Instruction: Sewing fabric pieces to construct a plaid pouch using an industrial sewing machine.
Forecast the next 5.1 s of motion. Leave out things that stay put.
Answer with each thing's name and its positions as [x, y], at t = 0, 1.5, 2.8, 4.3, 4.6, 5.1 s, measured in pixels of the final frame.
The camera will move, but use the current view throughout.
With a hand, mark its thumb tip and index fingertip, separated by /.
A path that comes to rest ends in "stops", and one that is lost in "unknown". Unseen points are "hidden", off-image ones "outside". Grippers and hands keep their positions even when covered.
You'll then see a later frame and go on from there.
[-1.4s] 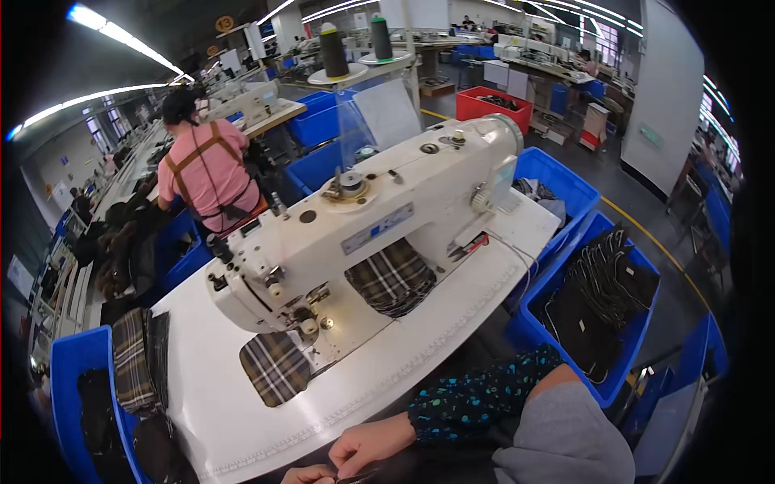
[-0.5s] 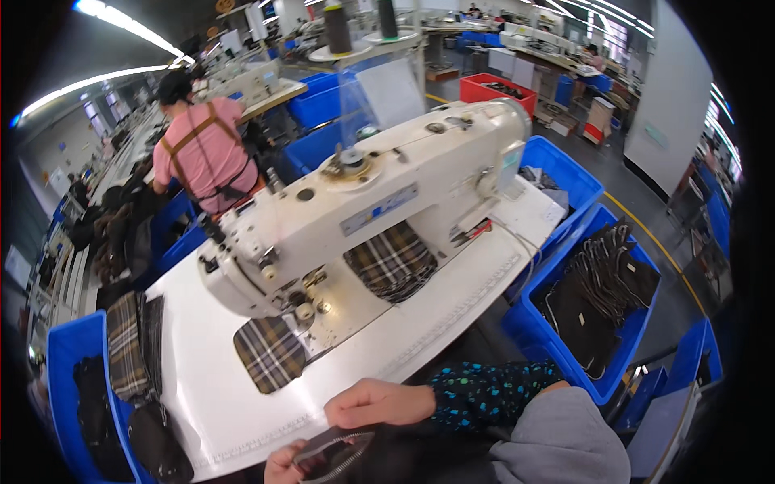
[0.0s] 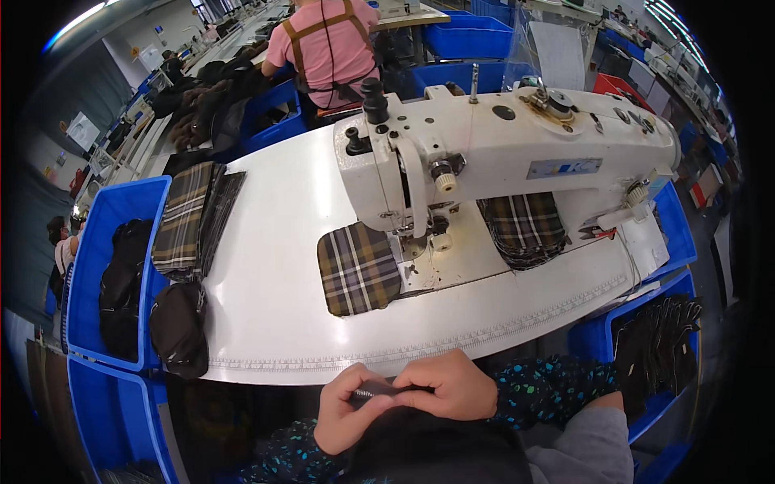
dark brown zippered pouch: [394, 417] [366, 313] [372, 289] [366, 246] [365, 244] [359, 241]
left hand: [391, 400]/[385, 388] [383, 274]/[386, 261] [387, 237]/[390, 220] [388, 276]/[390, 268] [390, 279]/[391, 266] [403, 275]/[406, 254]
right hand: [394, 407]/[397, 394] [420, 314]/[411, 301] [424, 279]/[415, 268] [425, 274]/[430, 271] [432, 267]/[433, 270] [421, 275]/[423, 273]

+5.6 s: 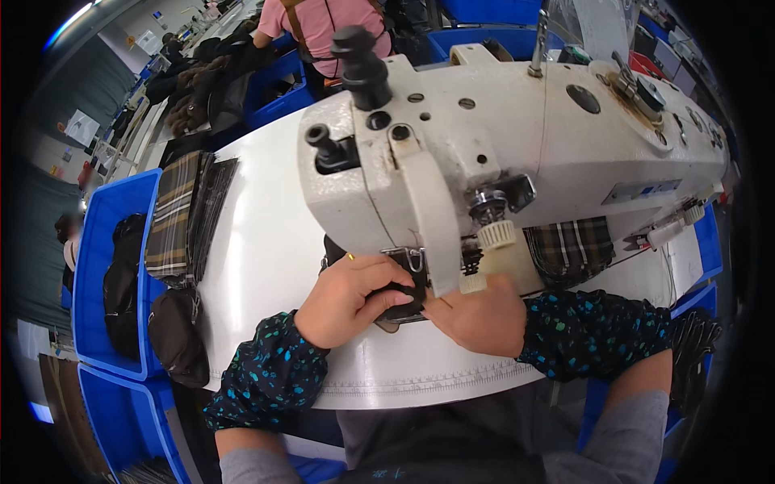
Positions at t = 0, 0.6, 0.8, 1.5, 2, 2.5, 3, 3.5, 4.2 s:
dark brown zippered pouch: [381, 284] [384, 275] [385, 271] [384, 210] [398, 177] [387, 199] [369, 238] [379, 282] [375, 261]
left hand: [406, 300]/[408, 285] [407, 296]/[413, 283] [404, 282]/[407, 266] [441, 218]/[440, 217] [463, 199]/[460, 193] [455, 221]/[450, 215] [411, 265]/[413, 256] [403, 288]/[400, 269] [406, 278]/[405, 264]
right hand: [443, 311]/[442, 304] [445, 316]/[438, 302] [445, 303]/[433, 283] [455, 262]/[453, 256] [468, 218]/[475, 206] [460, 248]/[457, 239] [439, 295]/[433, 277] [444, 310]/[444, 307] [436, 276]/[432, 267]

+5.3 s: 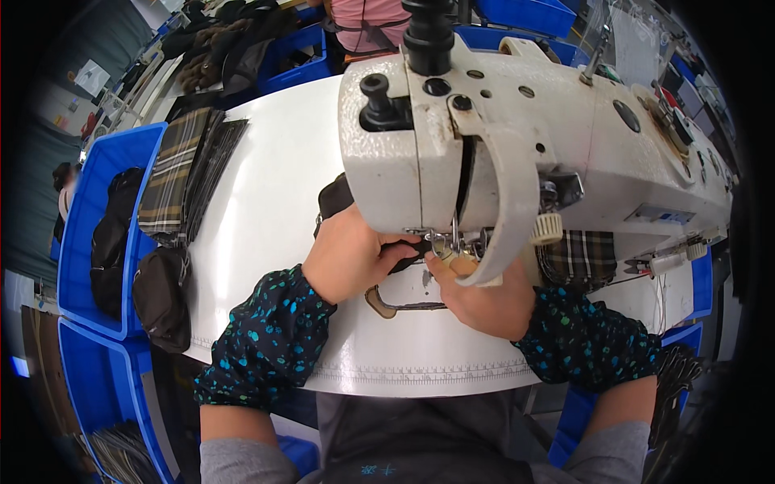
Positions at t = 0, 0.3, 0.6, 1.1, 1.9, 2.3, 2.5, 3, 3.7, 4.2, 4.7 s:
dark brown zippered pouch: [369, 230] [364, 226] [367, 226] [362, 237] [360, 244] [373, 283] [377, 296] [377, 301] [394, 264] [385, 257] [392, 249]
left hand: [401, 259]/[409, 241] [401, 252]/[407, 232] [406, 248]/[410, 224] [409, 247]/[409, 227] [411, 244]/[412, 220] [406, 243]/[406, 216] [402, 242]/[399, 218] [402, 239]/[400, 217] [405, 307]/[421, 272] [401, 310]/[412, 285] [404, 280]/[415, 261]
right hand: [444, 270]/[441, 262] [435, 274]/[437, 268] [443, 274]/[436, 267] [440, 280]/[420, 260] [434, 271]/[422, 255] [433, 277]/[420, 262] [437, 285]/[425, 267] [436, 301]/[426, 281] [437, 293]/[442, 291] [433, 330]/[426, 302] [434, 308]/[442, 296]

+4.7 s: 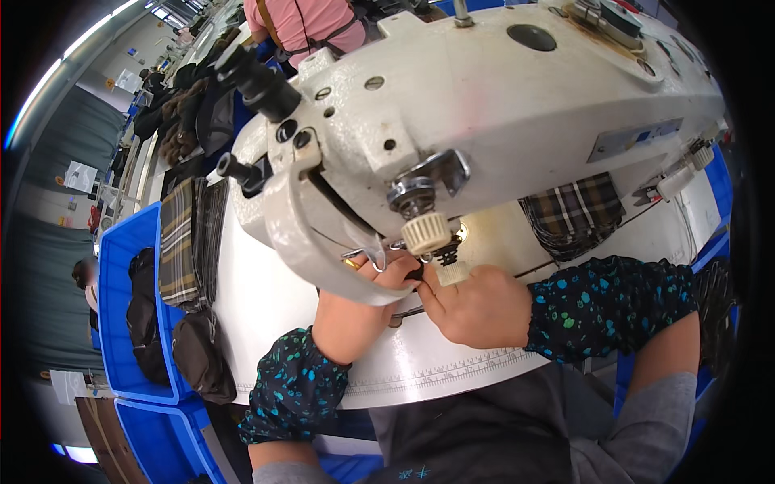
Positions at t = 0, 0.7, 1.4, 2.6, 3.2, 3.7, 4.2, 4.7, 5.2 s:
dark brown zippered pouch: [385, 259] [377, 265] [368, 262] [365, 264] [365, 262] [362, 254] [371, 262] [370, 257] [359, 262]
left hand: [405, 285]/[409, 265] [377, 281]/[376, 247] [388, 261]/[377, 256] [402, 275]/[402, 257] [407, 277]/[405, 259] [409, 273]/[408, 254] [403, 258]/[395, 237] [404, 259]/[399, 239] [399, 252]/[387, 230]
right hand: [444, 304]/[448, 290] [427, 260]/[410, 241] [418, 266]/[413, 251] [447, 290]/[427, 272] [449, 275]/[431, 264] [443, 272]/[430, 260] [441, 278]/[436, 269] [441, 271]/[428, 262] [441, 268]/[430, 260]

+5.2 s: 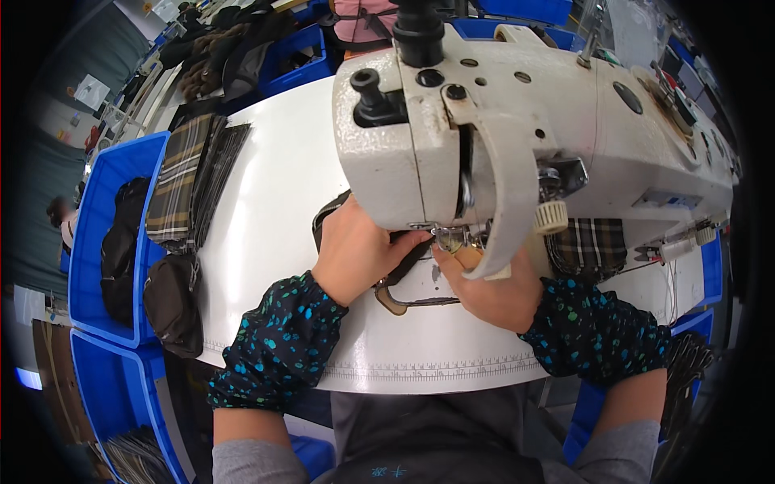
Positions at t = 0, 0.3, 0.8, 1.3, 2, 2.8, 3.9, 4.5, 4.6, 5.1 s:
dark brown zippered pouch: [373, 242] [380, 249] [383, 281] [387, 294] [390, 298] [391, 271] [405, 276] [401, 262] [404, 259] [396, 258]
left hand: [414, 242]/[409, 217] [412, 242]/[414, 218] [406, 242]/[410, 213] [412, 247]/[414, 214] [406, 242]/[400, 213] [393, 293]/[424, 268] [402, 312]/[424, 284] [417, 286]/[429, 261] [411, 277]/[425, 252] [401, 292]/[430, 271]
right hand: [451, 268]/[443, 256] [440, 272]/[431, 259] [447, 287]/[423, 262] [444, 272]/[427, 254] [444, 273]/[455, 271] [431, 320]/[434, 308] [446, 342]/[445, 315] [448, 317]/[455, 307] [447, 310]/[453, 303] [444, 329]/[439, 310]

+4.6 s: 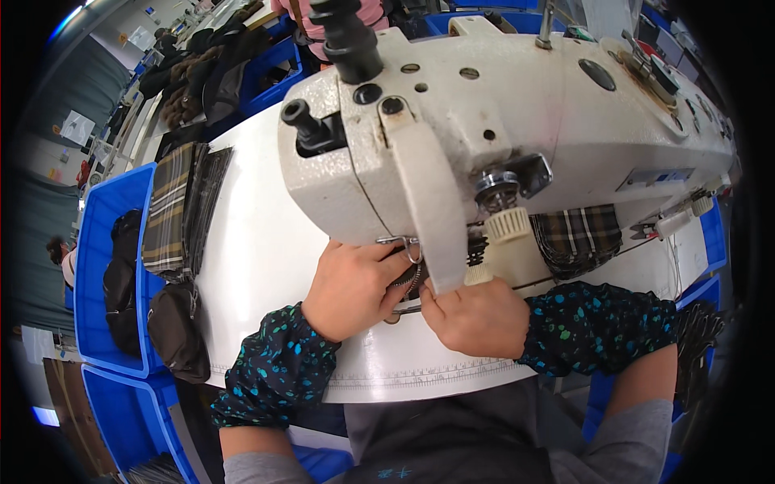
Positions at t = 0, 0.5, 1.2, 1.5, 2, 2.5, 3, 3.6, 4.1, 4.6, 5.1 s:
dark brown zippered pouch: [394, 266] [385, 267] [373, 247] [387, 257] [379, 259] [371, 252] [349, 249] [343, 262] [342, 258] [347, 258] [361, 259]
left hand: [402, 284]/[413, 257] [394, 300]/[419, 276] [384, 261]/[400, 246] [365, 235]/[370, 223] [380, 283]/[395, 257] [393, 288]/[417, 262] [395, 283]/[416, 262] [401, 271]/[411, 254] [408, 273]/[418, 257] [409, 285]/[414, 264] [381, 296]/[401, 270]
right hand: [442, 313]/[447, 305] [441, 332]/[434, 314] [442, 290]/[425, 271] [443, 292]/[424, 271] [438, 298]/[426, 284] [428, 301]/[410, 282] [432, 305]/[419, 281] [434, 294]/[426, 280] [436, 304]/[436, 295] [442, 297]/[444, 294] [444, 299]/[446, 294]

